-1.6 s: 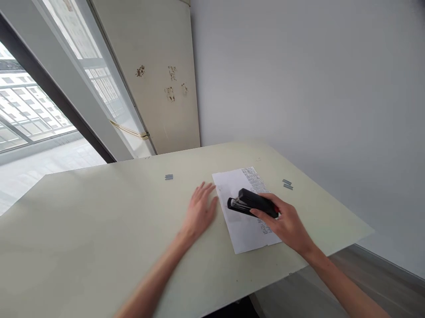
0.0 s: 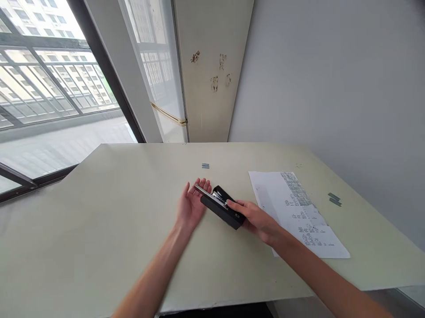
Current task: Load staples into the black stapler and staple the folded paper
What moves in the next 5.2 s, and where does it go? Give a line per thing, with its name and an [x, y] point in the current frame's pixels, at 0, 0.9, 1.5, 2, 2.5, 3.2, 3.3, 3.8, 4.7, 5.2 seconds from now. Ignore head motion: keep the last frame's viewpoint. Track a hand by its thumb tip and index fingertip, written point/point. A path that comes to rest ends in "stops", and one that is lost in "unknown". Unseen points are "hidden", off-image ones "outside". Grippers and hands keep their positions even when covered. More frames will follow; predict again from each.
black stapler: [222, 207] [213, 186] [194, 170] [194, 170] [194, 170] [194, 170] [194, 170] [194, 170] [191, 173] [245, 192]
folded paper with writing: [294, 211] [294, 211] [294, 211] [294, 211] [294, 211] [269, 226] [259, 231] [213, 242] [184, 229] [184, 229]
strip of staples: hidden hidden [185, 195] [261, 190] [336, 196] [333, 200] stops
left hand: [191, 181]/[198, 180] [196, 195]/[197, 178] [175, 182]/[186, 178] [233, 212]/[238, 206] [270, 249]/[277, 229] [233, 265]/[250, 248] [220, 273]/[236, 255] [182, 257]/[188, 237] [167, 249]/[169, 228] [167, 245]/[169, 226]
right hand: [226, 200]/[223, 210] [214, 187]/[216, 182] [188, 188]/[190, 183] [263, 193]/[260, 194] [332, 201]/[334, 199] [299, 233]/[293, 211] [291, 242]/[283, 214] [243, 257]/[233, 222] [195, 176]/[193, 171] [251, 195]/[248, 188]

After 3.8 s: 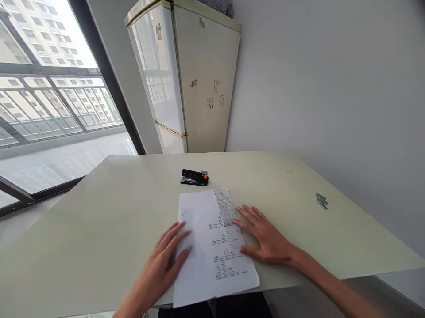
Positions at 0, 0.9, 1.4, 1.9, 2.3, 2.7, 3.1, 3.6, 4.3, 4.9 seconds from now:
black stapler: [195, 178] [193, 180] [241, 194] [249, 206] stops
folded paper with writing: [214, 242] [187, 229] stops
left hand: [186, 252]/[191, 235] [172, 247]/[173, 228] [172, 243]/[174, 226] [205, 221]/[206, 202] [206, 214]/[207, 197] [207, 192]/[207, 186] [204, 173]/[204, 168] [204, 175]/[201, 175] [209, 175]/[207, 173] [236, 206]/[233, 209]
right hand: [242, 254]/[231, 222] [196, 182]/[194, 178] [245, 195]/[243, 190] [255, 206]/[251, 202] [259, 196]/[252, 194] [260, 186]/[250, 191] [258, 188]/[249, 194] [257, 189]/[249, 194] [259, 190]/[251, 196] [249, 206]/[249, 203]

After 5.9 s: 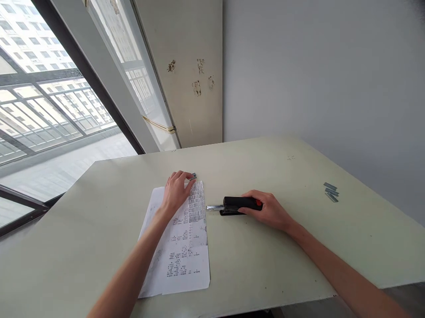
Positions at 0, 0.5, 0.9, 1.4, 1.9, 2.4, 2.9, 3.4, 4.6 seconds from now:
strip of staples: [193, 178] [199, 177] [205, 194] [209, 203] [210, 205] [210, 206] hidden hidden hidden
left hand: [195, 179]/[194, 180] [198, 177]/[195, 182] [203, 193]/[207, 194] [209, 204]/[211, 203] [212, 207]/[214, 206] [214, 208]/[215, 206] [214, 217]/[213, 216] [227, 217]/[212, 210] [184, 188]/[179, 189]

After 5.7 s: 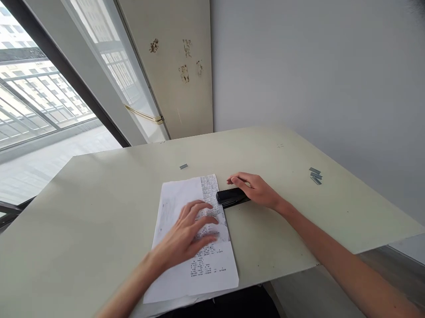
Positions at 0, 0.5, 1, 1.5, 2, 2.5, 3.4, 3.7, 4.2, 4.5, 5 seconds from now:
black stapler: [234, 197] [233, 205] [233, 205] [232, 205] [232, 206] [233, 205] [232, 206] [229, 208] [230, 204] [232, 199] [232, 199]
folded paper with writing: [191, 234] [190, 233] [190, 233] [189, 233] [190, 233] [191, 233] [192, 232] [192, 231] [189, 232] [183, 232] [183, 232]
left hand: [214, 237]/[218, 227] [219, 245]/[225, 220] stops
right hand: [233, 178]/[227, 184] [209, 181]/[212, 193] [207, 186]/[210, 194] [207, 187]/[209, 191] [208, 186]/[209, 188] [210, 184]/[210, 186] [211, 187]/[210, 189] [209, 190]/[207, 182] [217, 182]/[212, 180] [245, 192]/[239, 189] [261, 204]/[254, 199]

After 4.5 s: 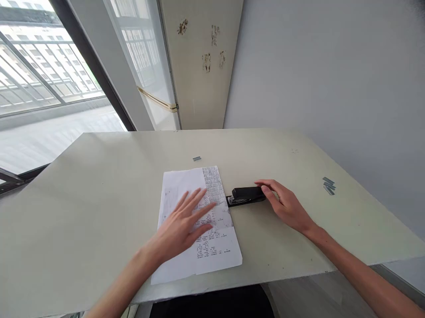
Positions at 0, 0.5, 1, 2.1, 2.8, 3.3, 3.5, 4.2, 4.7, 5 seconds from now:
folded paper with writing: [196, 220] [196, 220] [196, 220] [196, 220] [196, 220] [196, 216] [192, 218] [180, 226] stops
left hand: [209, 227]/[217, 204] [185, 240]/[194, 216] [171, 228]/[164, 205] [185, 202]/[184, 187] [197, 157]/[194, 158] [222, 187]/[223, 181] [218, 202]/[221, 183] [225, 202]/[224, 197] [206, 178]/[221, 177] [206, 183]/[211, 179]
right hand: [263, 188]/[255, 186] [277, 203]/[268, 197] [279, 205]/[269, 198] [257, 203]/[255, 183] [258, 171]/[248, 177] [257, 173]/[247, 174] [257, 173]/[247, 175] [245, 197]/[245, 191] [245, 201]/[231, 201] [244, 200]/[229, 201]

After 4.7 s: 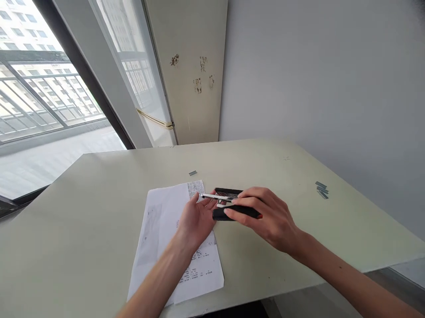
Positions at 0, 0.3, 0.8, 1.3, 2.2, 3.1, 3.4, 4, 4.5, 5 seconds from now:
black stapler: [238, 205] [235, 204] [219, 175] [208, 176] [199, 175] [203, 172] [203, 172] [203, 172] [211, 175] [245, 187]
strip of staples: hidden [198, 205] hidden hidden [170, 207] [271, 191] [305, 184] [309, 184] stops
left hand: [202, 192]/[216, 190] [202, 196]/[206, 192] [182, 197]/[174, 210] [188, 190]/[186, 177] [186, 200]/[189, 203] [205, 191]/[210, 195] [179, 205]/[179, 196] [180, 218]/[179, 198] [179, 222]/[178, 202] [199, 208]/[196, 192]
right hand: [239, 213]/[224, 214] [238, 212]/[222, 213] [215, 180]/[217, 171] [204, 182]/[205, 171] [197, 177]/[194, 168] [269, 197]/[266, 189] [301, 187]/[300, 184] [228, 177]/[223, 164] [212, 177]/[210, 171] [248, 188]/[245, 183]

